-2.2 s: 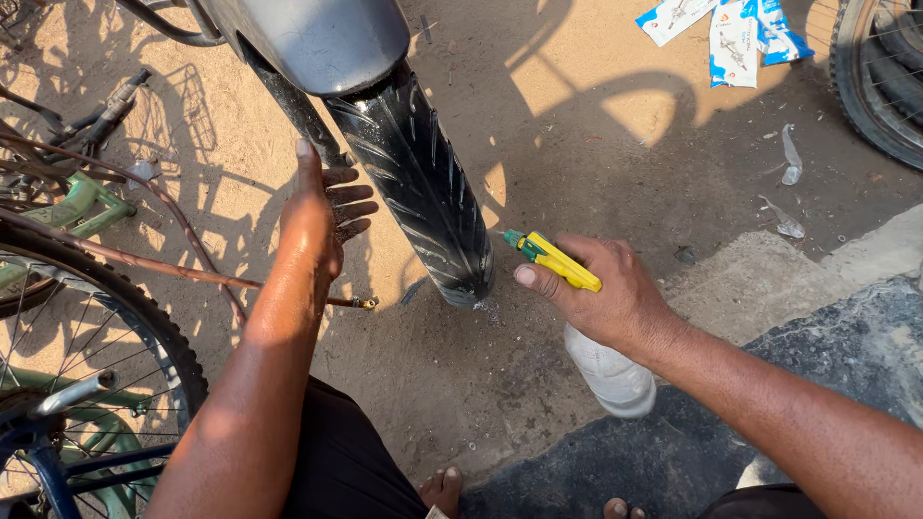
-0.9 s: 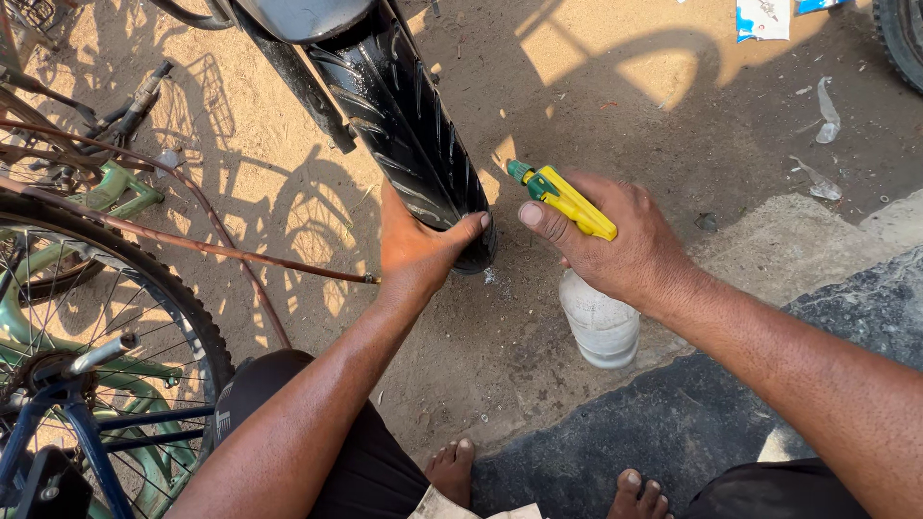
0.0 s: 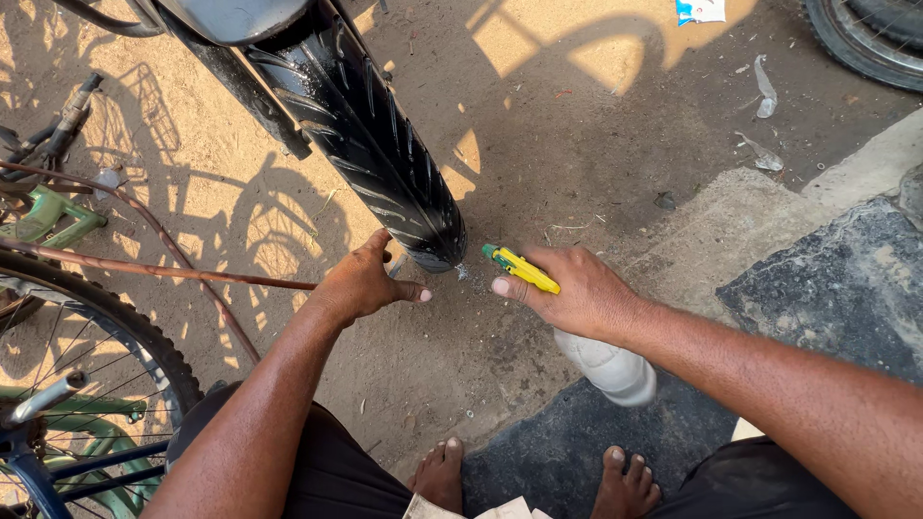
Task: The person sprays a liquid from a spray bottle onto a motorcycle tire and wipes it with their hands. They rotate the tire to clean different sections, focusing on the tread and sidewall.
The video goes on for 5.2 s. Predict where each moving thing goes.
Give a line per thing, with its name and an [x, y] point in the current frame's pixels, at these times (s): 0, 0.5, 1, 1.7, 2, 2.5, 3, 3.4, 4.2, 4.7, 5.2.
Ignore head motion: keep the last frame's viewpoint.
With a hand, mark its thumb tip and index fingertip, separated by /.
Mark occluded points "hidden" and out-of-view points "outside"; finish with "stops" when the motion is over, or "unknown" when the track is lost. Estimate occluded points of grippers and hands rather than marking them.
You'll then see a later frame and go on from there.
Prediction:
white spray bottle with yellow and green trigger: [591, 343] [589, 348] [541, 375] [540, 388] [537, 388] [541, 399] [506, 357] [482, 383] [496, 406] [491, 415] [488, 400]
motorcycle front wheel with black tire: [368, 144] [362, 143] [377, 157] [387, 157] [392, 157] [395, 159] [396, 161] [398, 162] [411, 141] [406, 148] [406, 139]
left hand: [430, 301]/[392, 231] [426, 302]/[387, 243] [423, 305]/[399, 239] [413, 302]/[409, 234] [413, 302]/[411, 233] [411, 304]/[408, 235] [420, 304]/[417, 248] [426, 298]/[422, 243] [445, 283]/[434, 226] [460, 279]/[442, 220] [473, 272]/[438, 199]
right hand: [496, 289]/[526, 282] [493, 297]/[528, 294] [457, 333]/[496, 321] [463, 339]/[497, 330] [459, 345]/[494, 336] [455, 344]/[492, 341] [454, 336]/[489, 322] [431, 363]/[474, 338] [442, 344]/[485, 344] [438, 343]/[481, 345] [436, 328]/[477, 319]

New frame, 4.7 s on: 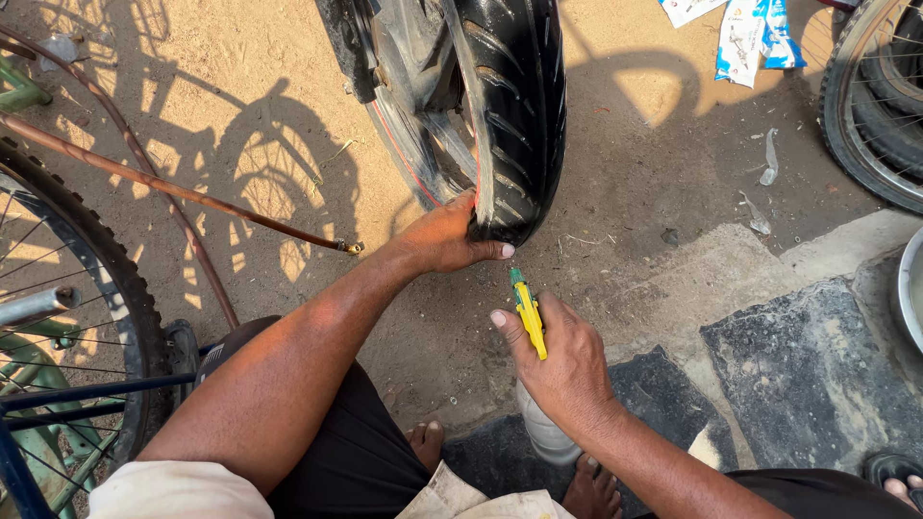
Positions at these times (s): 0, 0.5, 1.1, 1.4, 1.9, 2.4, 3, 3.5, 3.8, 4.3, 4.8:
white spray bottle with yellow and green trigger: [542, 396] [542, 381] [583, 326] [578, 328] [570, 324] [586, 322] [588, 321] [586, 315] [582, 316] [568, 307] [570, 316]
motorcycle front wheel with black tire: [473, 112] [479, 104] [483, 103] [482, 114] [486, 119] [495, 121] stops
left hand: [511, 258]/[494, 195] [525, 254]/[502, 174] [559, 201]/[520, 147] [557, 194]/[524, 153] [557, 188]/[527, 157] [538, 205]/[503, 157] [537, 201]/[539, 161] [521, 197]/[528, 159] [523, 188]/[492, 149] [549, 196]/[473, 107] [564, 169]/[490, 96]
right hand: [499, 318]/[535, 328] [502, 304]/[536, 302] [551, 257]/[584, 259] [536, 260]/[579, 268] [538, 262]/[570, 260] [564, 261]/[588, 248] [577, 255]/[594, 252] [573, 256]/[596, 248] [555, 257]/[582, 253] [535, 255]/[575, 256] [533, 252]/[569, 256]

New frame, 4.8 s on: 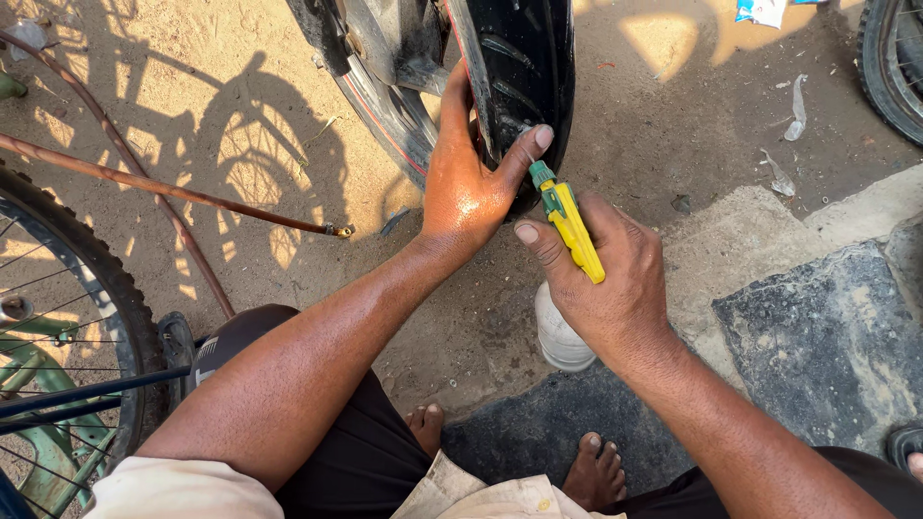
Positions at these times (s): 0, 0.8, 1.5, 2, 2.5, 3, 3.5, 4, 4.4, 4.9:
white spray bottle with yellow and green trigger: [562, 303] [554, 297] [577, 294] [573, 343] [553, 343] [552, 354] [555, 344] [580, 333] [587, 295] [617, 236]
motorcycle front wheel with black tire: [470, 89] [469, 93] [465, 62] [457, 68] [450, 73] [442, 92] [418, 101] [428, 79] [428, 78] [435, 87]
left hand: [551, 136]/[464, 54] [543, 134]/[469, 55] [404, 88]/[417, 68] [432, 155]/[426, 149] [416, 144]/[404, 131] [431, 132]/[401, 120] [417, 140]/[397, 132] [434, 134]/[430, 138] [443, 127]/[441, 134] [446, 129]/[445, 137]
right hand: [519, 233]/[560, 235] [517, 235]/[553, 225] [551, 246]/[580, 241] [529, 283]/[564, 287] [503, 299]/[533, 279] [497, 309]/[525, 302] [518, 321]/[529, 285] [554, 286]/[554, 267] [541, 223]/[567, 226] [590, 105]/[591, 134]

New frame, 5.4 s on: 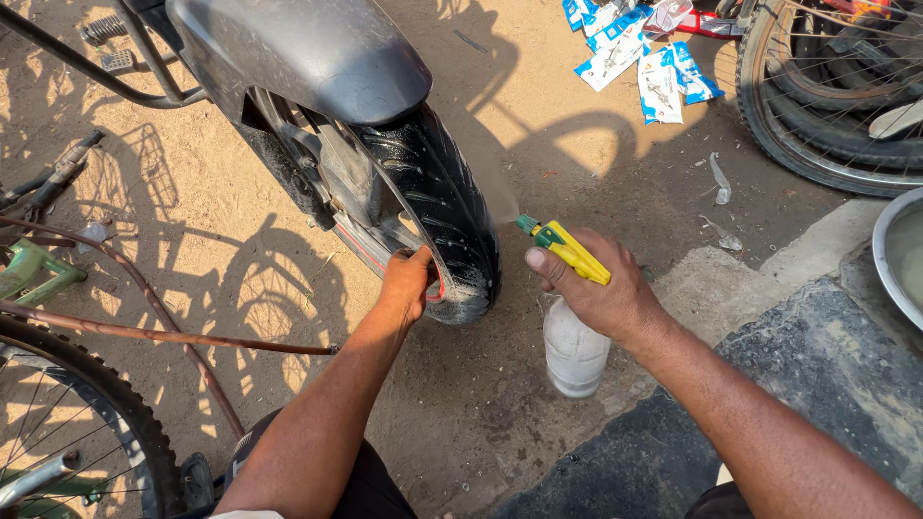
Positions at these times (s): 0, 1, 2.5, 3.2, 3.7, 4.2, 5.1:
white spray bottle with yellow and green trigger: [574, 329] [608, 374] [578, 420] [578, 435] [576, 422] [593, 403] [576, 397]
right hand: [529, 257]/[543, 258] [543, 306]/[565, 308] [502, 353]/[533, 352] [495, 368]/[522, 365] [511, 351]/[531, 341] [524, 328]/[541, 336] [518, 344]/[535, 328]

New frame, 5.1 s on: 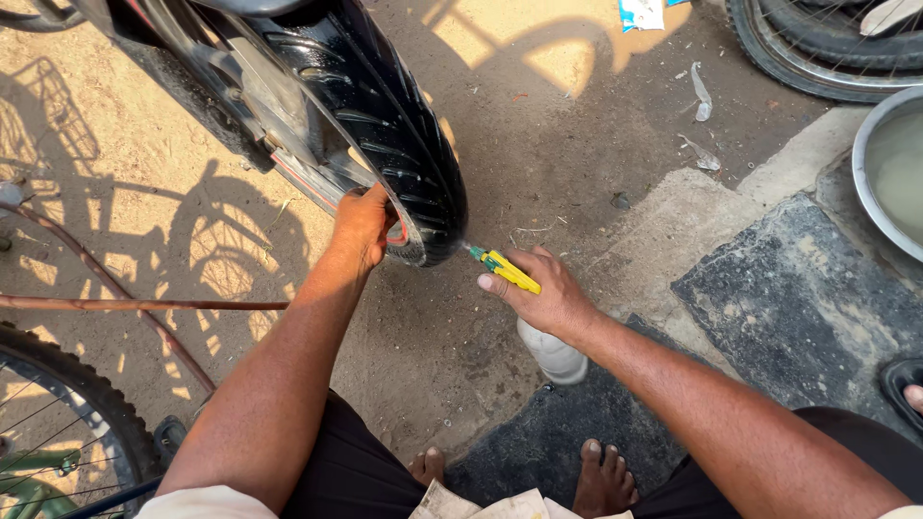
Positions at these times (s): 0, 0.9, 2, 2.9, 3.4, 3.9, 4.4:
white spray bottle with yellow and green trigger: [545, 332] [552, 364] [558, 264] [526, 317] [534, 312] [575, 356] [545, 346]
motorcycle front wheel with black tire: [361, 137] [370, 138] [381, 137] [374, 145] [382, 163] [365, 140] [368, 130]
left hand: [391, 176]/[390, 186] [396, 177]/[395, 186] [403, 171]/[400, 180] [393, 178]/[396, 182] [363, 136]/[376, 156] [344, 125]/[372, 131] [371, 160]/[414, 179]
right hand: [483, 283]/[503, 264] [487, 320]/[509, 315] [513, 186]/[541, 191] [480, 240]/[498, 238] [487, 244]/[513, 239] [498, 286]/[532, 288] [478, 292]/[508, 287]

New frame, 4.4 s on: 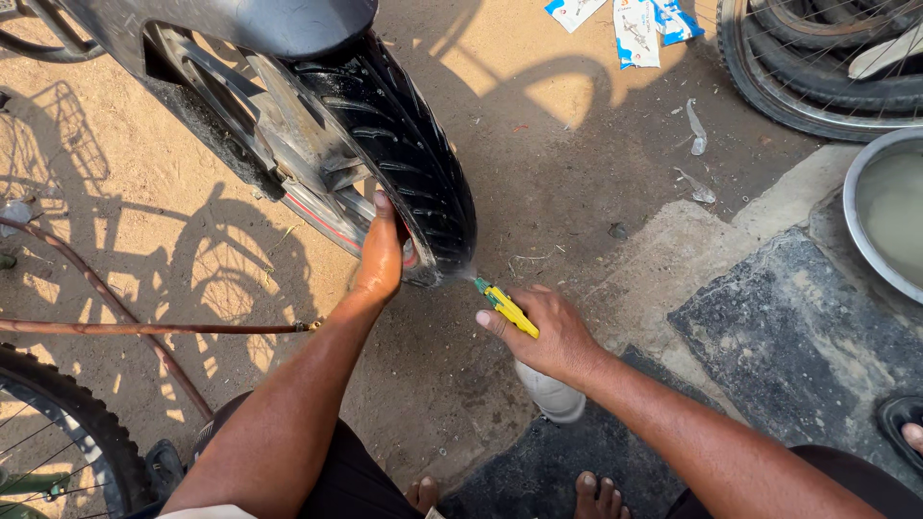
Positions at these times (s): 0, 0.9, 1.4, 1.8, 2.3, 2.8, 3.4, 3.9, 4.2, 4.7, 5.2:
white spray bottle with yellow and green trigger: [542, 372] [569, 392] [559, 385] [566, 390] [574, 326] [593, 306] [586, 324] [582, 313] [585, 301] [575, 259] [567, 253]
motorcycle front wheel with black tire: [375, 166] [374, 174] [381, 159] [382, 154] [385, 160] [373, 146] stops
left hand: [378, 193]/[417, 210] [299, 120]/[357, 90] [334, 129]/[384, 114] [338, 132]/[385, 120] [337, 144]/[380, 128] [596, 366]/[540, 284] [612, 338]/[560, 299] [609, 331]/[557, 291] [616, 322]/[558, 277] [612, 287]/[551, 235] [604, 284]/[541, 230]
right hand: [479, 320]/[507, 314] [490, 325]/[514, 310] [489, 312]/[517, 313] [483, 317]/[510, 311] [514, 257]/[520, 261] [519, 221]/[534, 247] [512, 228]/[519, 258] [517, 211]/[518, 244] [522, 193]/[514, 220] [508, 119]/[503, 163] [497, 112]/[494, 159]

